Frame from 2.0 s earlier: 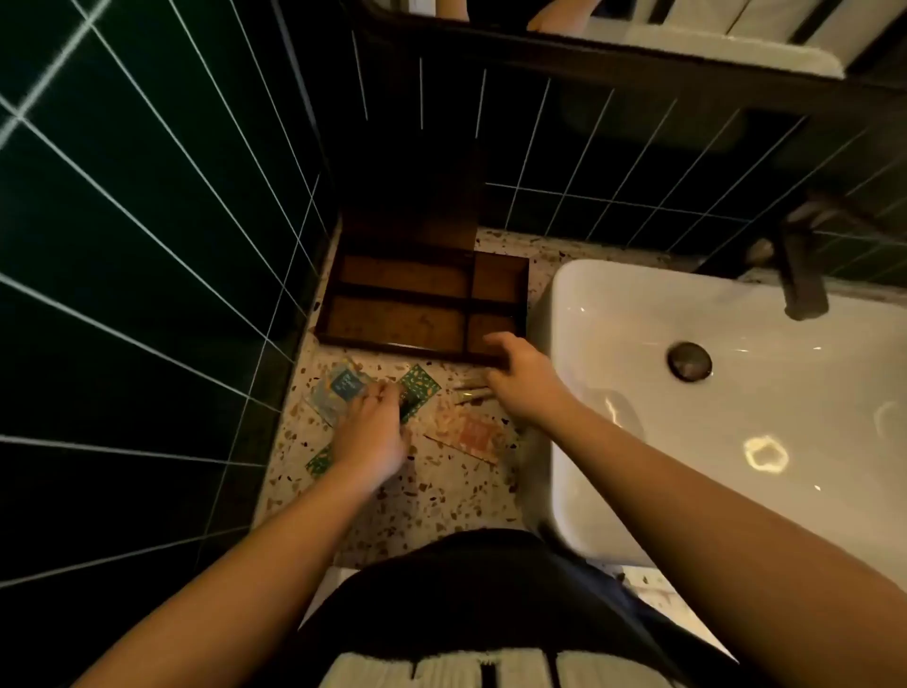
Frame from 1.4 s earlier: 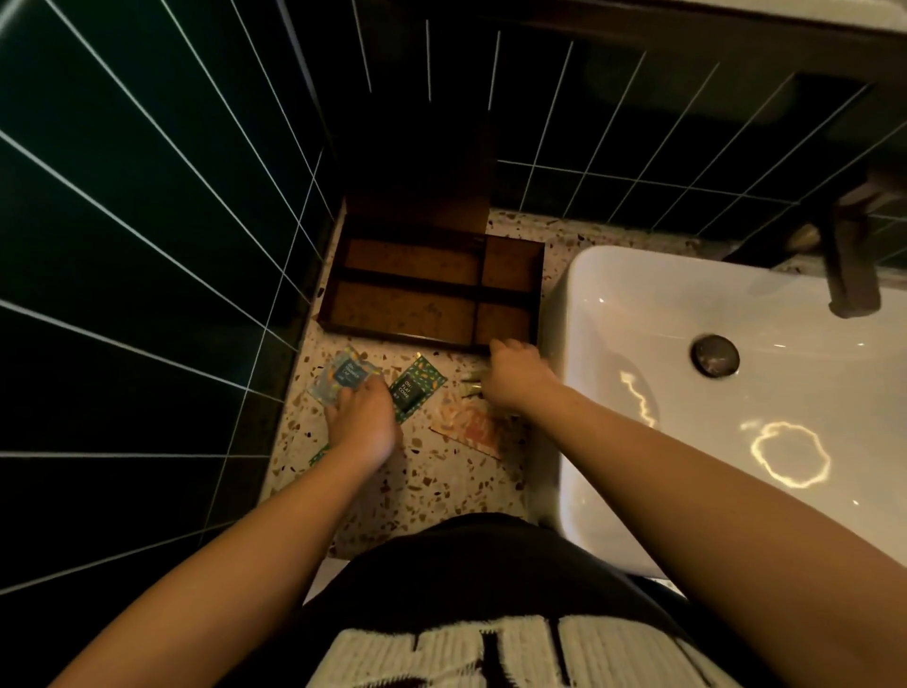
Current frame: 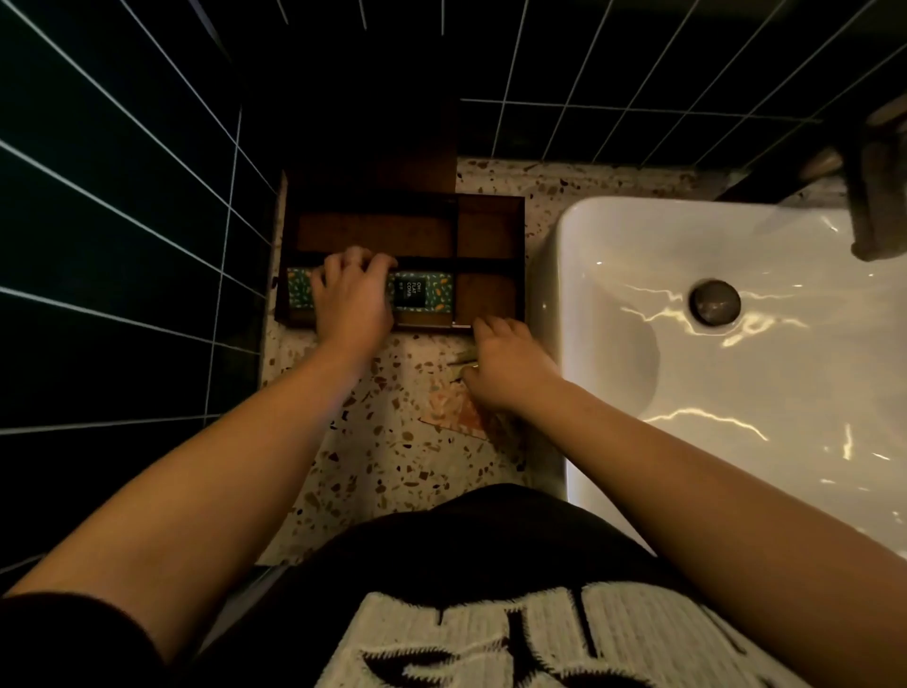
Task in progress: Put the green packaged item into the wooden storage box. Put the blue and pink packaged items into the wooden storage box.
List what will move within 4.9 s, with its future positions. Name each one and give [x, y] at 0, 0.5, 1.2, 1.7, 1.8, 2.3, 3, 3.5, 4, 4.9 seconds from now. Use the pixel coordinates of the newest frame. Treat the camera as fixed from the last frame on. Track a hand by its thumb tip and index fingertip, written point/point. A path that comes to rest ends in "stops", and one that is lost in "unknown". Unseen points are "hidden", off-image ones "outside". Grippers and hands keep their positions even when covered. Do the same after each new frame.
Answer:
small blue packet: [313, 380] [313, 380] [326, 374] [326, 377] [328, 381] [349, 401] [327, 279] [327, 286] [320, 279] [317, 285]
small pink packet: [459, 411] [459, 411] [452, 423] [448, 409] [448, 409] [443, 407] [389, 272] [376, 300] [380, 300] [373, 299]
left hand: [378, 297]/[386, 264] [404, 313]/[393, 293] [343, 390]/[322, 351] [343, 387]/[305, 343] [346, 393]/[308, 348] [350, 392]/[333, 369] [317, 269]/[329, 245] [321, 293]/[315, 253] [337, 291]/[345, 271] [385, 345]/[385, 329]
right hand: [468, 367]/[478, 315] [467, 370]/[476, 316] [450, 426]/[436, 389] [471, 414]/[457, 379] [470, 416]/[457, 379] [446, 391]/[454, 396] [411, 270]/[390, 241] [397, 293]/[377, 265] [403, 317]/[391, 309] [466, 330]/[454, 315]

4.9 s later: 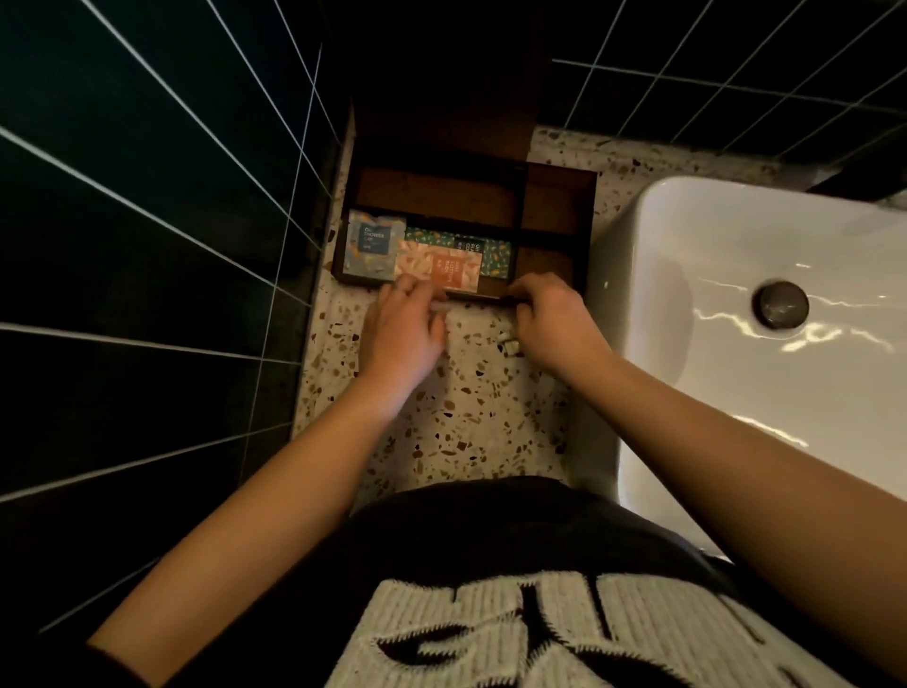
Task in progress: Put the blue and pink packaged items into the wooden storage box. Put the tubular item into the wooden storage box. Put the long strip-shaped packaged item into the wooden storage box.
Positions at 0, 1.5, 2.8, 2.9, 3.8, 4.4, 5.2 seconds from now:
small cream tube: [510, 350] [466, 312] [487, 267] stops
small cream tube: [509, 340] [513, 336] [500, 272] stops
left hand: [438, 311]/[439, 295] [468, 322]/[467, 313] [481, 263]/[477, 245] [476, 260]/[477, 244] [717, 410]/[722, 405] outside outside
right hand: [524, 303]/[512, 288] [520, 307]/[512, 307] [516, 247]/[510, 237] [514, 246]/[512, 237] [774, 446]/[768, 434] outside outside

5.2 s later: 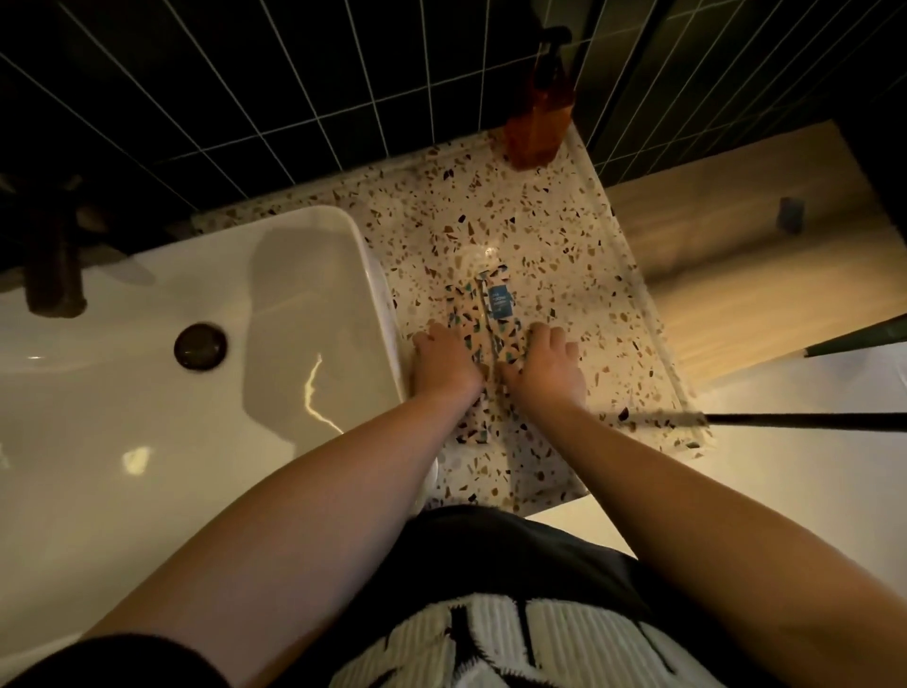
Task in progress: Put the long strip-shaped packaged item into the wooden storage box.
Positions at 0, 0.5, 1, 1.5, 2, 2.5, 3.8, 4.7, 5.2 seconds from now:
long terrazzo-patterned toothbrush packet: [465, 355] [467, 367] [264, 390] outside outside outside outside outside outside
long terrazzo-patterned toothbrush packet: [507, 345] [530, 347] [372, 343] outside outside outside outside outside outside
left hand: [469, 363]/[437, 333] [479, 362]/[443, 324] [264, 362]/[276, 355] outside outside outside outside outside outside
right hand: [502, 365]/[536, 335] [524, 361]/[533, 365] [385, 355]/[379, 376] outside outside outside outside outside outside

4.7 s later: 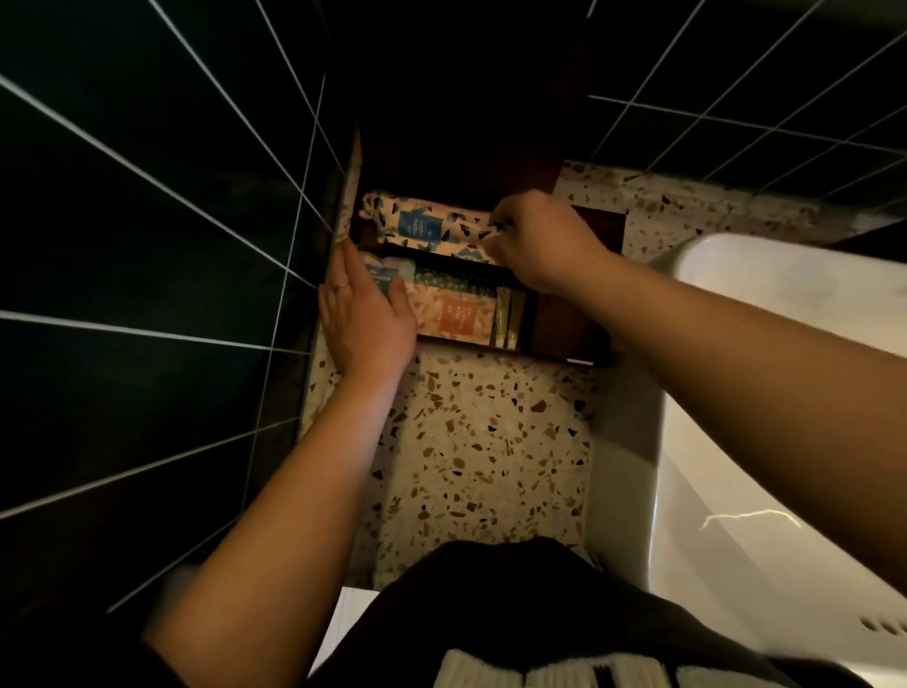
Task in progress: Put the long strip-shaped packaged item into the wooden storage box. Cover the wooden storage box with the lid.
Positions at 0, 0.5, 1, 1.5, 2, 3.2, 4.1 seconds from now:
long terrazzo-patterned toothbrush packet: [461, 231] [441, 239] [444, 236] [455, 240] [455, 240] hidden hidden
dark wooden box lid: [461, 113] [461, 113] [461, 113] [461, 113] [467, 113] [449, 251] [447, 275]
left hand: [393, 276]/[342, 239] [395, 278]/[344, 240] [398, 271]/[343, 234] [406, 208]/[362, 174] [397, 155]/[361, 126] [333, 238]/[362, 228] [392, 312]/[364, 262]
right hand: [484, 234]/[490, 213] [466, 242]/[468, 225] [482, 243]/[478, 240] [541, 213]/[548, 182] [534, 189]/[568, 143] [548, 275]/[549, 262] [545, 327]/[530, 340]

